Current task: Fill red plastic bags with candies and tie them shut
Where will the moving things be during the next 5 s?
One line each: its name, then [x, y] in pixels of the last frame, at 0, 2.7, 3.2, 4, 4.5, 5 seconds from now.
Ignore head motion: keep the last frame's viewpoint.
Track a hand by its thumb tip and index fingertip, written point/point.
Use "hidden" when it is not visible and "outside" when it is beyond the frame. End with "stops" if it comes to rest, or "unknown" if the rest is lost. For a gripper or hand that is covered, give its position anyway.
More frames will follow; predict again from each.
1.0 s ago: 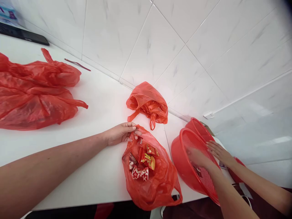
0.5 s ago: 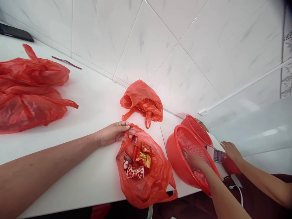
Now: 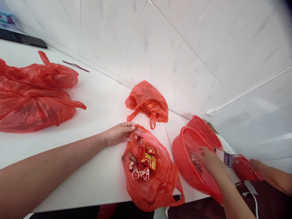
red plastic bag of assorted candies: [150, 170] [136, 163] [137, 168] [142, 152] [146, 146] [59, 77]
left hand: [137, 128]/[137, 128] [153, 146]/[146, 154] [150, 149]/[150, 158] [130, 147]/[139, 140] [135, 144]/[148, 141] [70, 75]/[75, 57]
right hand: [194, 151]/[195, 148] [160, 157]/[159, 145] [166, 154]/[161, 152] [173, 156]/[171, 152] unknown

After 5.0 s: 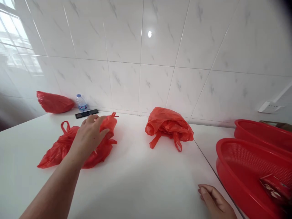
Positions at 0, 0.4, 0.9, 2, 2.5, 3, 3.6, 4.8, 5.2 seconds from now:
red plastic bag of assorted candies: [104, 128] [105, 134] stops
red plastic bag: hidden hidden hidden [184, 154] [179, 171] [173, 196] [184, 156] [174, 178] [175, 184]
red bag stuffed with spare plastic bags: [169, 125] [169, 125] [175, 124] [179, 124] [180, 126] [176, 126] stops
left hand: [107, 127]/[109, 116] [154, 150]/[161, 142] [173, 134]/[179, 130] [180, 137]/[179, 133] [183, 138]/[182, 135] [171, 192]/[178, 176] [153, 174]/[161, 171] [160, 158]/[155, 161] [155, 191]/[153, 189]
right hand: [197, 186]/[196, 186] [176, 153]/[179, 143] [180, 145]/[180, 142] [194, 179]/[186, 179] unknown

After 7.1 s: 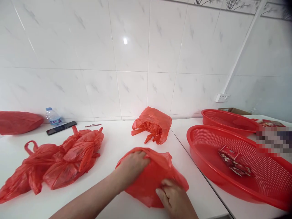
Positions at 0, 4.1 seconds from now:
red plastic bag: [153, 176] [147, 171]
handful of red wrapped candies: [228, 154] [197, 135]
left hand: [141, 171]/[150, 170] [132, 161]/[138, 152]
right hand: [159, 188]/[161, 201] [196, 142]/[192, 138]

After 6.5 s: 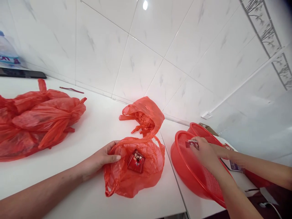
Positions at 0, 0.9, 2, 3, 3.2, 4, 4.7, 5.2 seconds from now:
red plastic bag: [135, 166] [130, 166] [128, 152] [132, 159] [135, 160] [132, 159] [133, 159] [123, 163]
handful of red wrapped candies: [136, 162] [129, 162] [128, 154] hidden hidden hidden hidden hidden
handful of dark red and white wrapped candies: [192, 144] [137, 165] [133, 160] hidden hidden hidden hidden hidden
left hand: [123, 155]/[129, 145] [115, 147]/[119, 135] [107, 134]/[109, 130] [116, 148]/[113, 150] [116, 150]/[122, 143] [116, 155]/[121, 149] [117, 163]/[120, 155] [108, 158]/[117, 160]
right hand: [189, 145]/[188, 144] [152, 148]/[155, 144] [138, 136]/[135, 127] [134, 140]/[118, 146] [124, 154]/[117, 148] [136, 140]/[136, 141] [149, 133]/[149, 133] [135, 138]/[133, 141]

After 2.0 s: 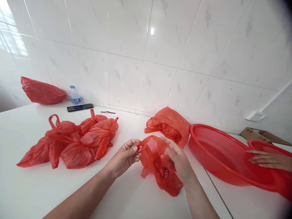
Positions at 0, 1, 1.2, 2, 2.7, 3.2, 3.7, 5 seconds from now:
red plastic bag: [160, 165] [164, 173] [166, 175] [164, 174] [165, 173] [154, 177] [91, 127] [91, 128]
red bag stuffed with spare plastic bags: [169, 125] [169, 125] [169, 125] [169, 125] [169, 125] [169, 125] [169, 125] [167, 131]
left hand: [139, 147]/[140, 143] [147, 161]/[145, 162] [147, 163]/[151, 156] [148, 167]/[151, 162] [150, 177]/[151, 168] [141, 170]/[150, 173] [95, 130]/[86, 122] [171, 142]/[175, 130]
right hand: [166, 148]/[162, 139] [163, 153]/[149, 159] [156, 167]/[148, 161] [165, 153]/[165, 153] [177, 145]/[177, 145] [163, 151]/[161, 154] [168, 144]/[167, 138] [179, 139]/[175, 138]

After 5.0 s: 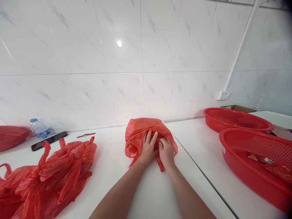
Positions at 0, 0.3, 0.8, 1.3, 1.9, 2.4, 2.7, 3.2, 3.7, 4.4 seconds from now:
red bag stuffed with spare plastic bags: [150, 136] [147, 132] [154, 133] [155, 131] [156, 131] [157, 129] [149, 137] [143, 147] [144, 138] [146, 131]
crumpled red plastic bag: hidden hidden hidden hidden hidden hidden [150, 163] [160, 184] [155, 167] [160, 155]
left hand: [155, 146]/[156, 133] [154, 144]/[152, 130] [151, 144]/[154, 133] [153, 144]/[152, 140] [158, 147]/[159, 141] [143, 136]/[147, 141] [149, 157]/[148, 165] [163, 189]/[163, 187] [145, 159]/[148, 151] [140, 152]/[140, 142]
right hand: [160, 141]/[157, 141] [161, 143]/[160, 146] [179, 136]/[175, 137] [168, 143]/[170, 136] [161, 147]/[166, 135] [168, 142]/[171, 136] [164, 145]/[166, 138] [166, 148]/[168, 143] [161, 160]/[160, 161] [166, 156]/[167, 157]

